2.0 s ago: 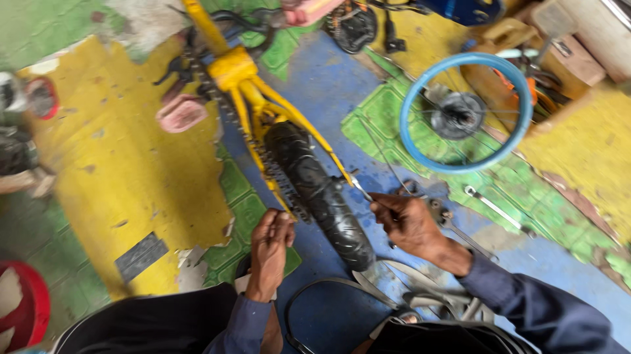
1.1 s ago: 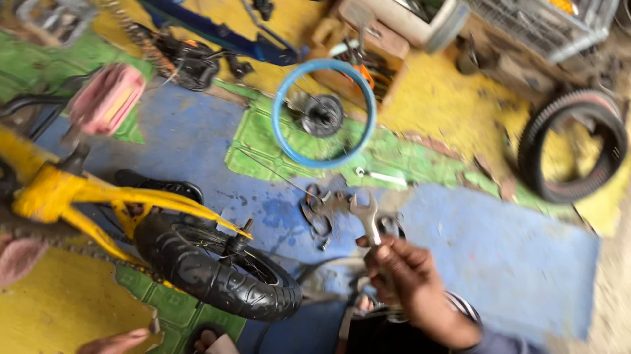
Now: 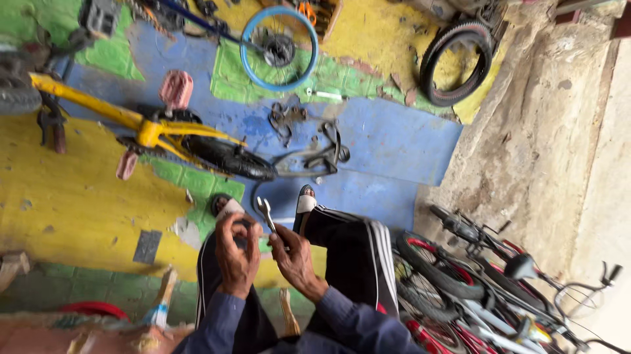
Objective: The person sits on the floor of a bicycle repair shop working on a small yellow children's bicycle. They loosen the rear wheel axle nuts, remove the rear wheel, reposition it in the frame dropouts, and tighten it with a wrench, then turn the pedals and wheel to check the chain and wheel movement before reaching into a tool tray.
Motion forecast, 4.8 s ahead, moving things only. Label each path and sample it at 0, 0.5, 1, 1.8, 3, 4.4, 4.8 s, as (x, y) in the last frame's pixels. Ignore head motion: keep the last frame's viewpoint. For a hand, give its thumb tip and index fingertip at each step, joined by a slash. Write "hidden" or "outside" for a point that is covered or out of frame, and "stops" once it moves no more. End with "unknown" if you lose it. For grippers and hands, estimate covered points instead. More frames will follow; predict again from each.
silver combination wrench: (271, 224) (326, 166) (352, 148) (305, 118) (301, 110) (311, 91) (310, 92)
orange-handled scissors: (307, 10) (307, 10) (307, 10) (306, 3) outside outside outside
left hand: (258, 226)/(239, 213) (321, 168)/(309, 161) (343, 136)/(344, 136) (301, 107)/(297, 108) (297, 105)/(296, 107) (308, 84)/(307, 88) (307, 86)/(305, 90)
right hand: (271, 233)/(268, 223) (336, 176)/(324, 158) (375, 141)/(365, 123) (298, 24)/(303, 10) outside (304, 31)/outside (303, 7)/outside

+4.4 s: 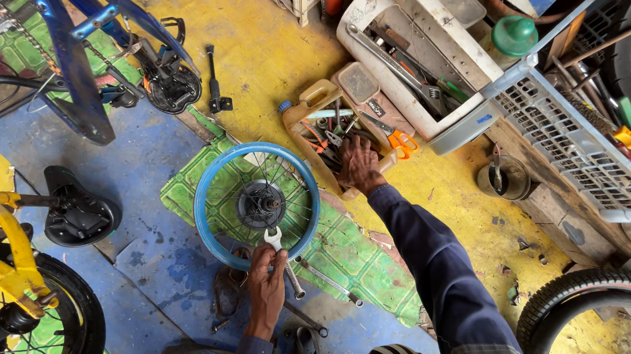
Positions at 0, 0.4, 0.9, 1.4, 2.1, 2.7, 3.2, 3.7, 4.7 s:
silver combination wrench: (286, 265) (284, 265) (294, 257) (298, 258) (304, 253) (303, 254) (298, 256) (301, 256) (303, 260)
left hand: (284, 252)/(283, 257) (282, 254)/(281, 258) (290, 247)/(287, 253) (295, 248)/(292, 256) (302, 242)/(300, 250) (300, 243)/(299, 251) (295, 245)/(294, 252) (297, 245)/(297, 253) (298, 250)/(299, 254)
right hand: (334, 178)/(348, 139) (342, 148)/(351, 141) (333, 174)/(345, 135) (340, 157)/(346, 130) (335, 157)/(341, 150) (328, 148)/(363, 126) (336, 153)/(354, 135) (346, 155)/(351, 143) (337, 164)/(338, 147)

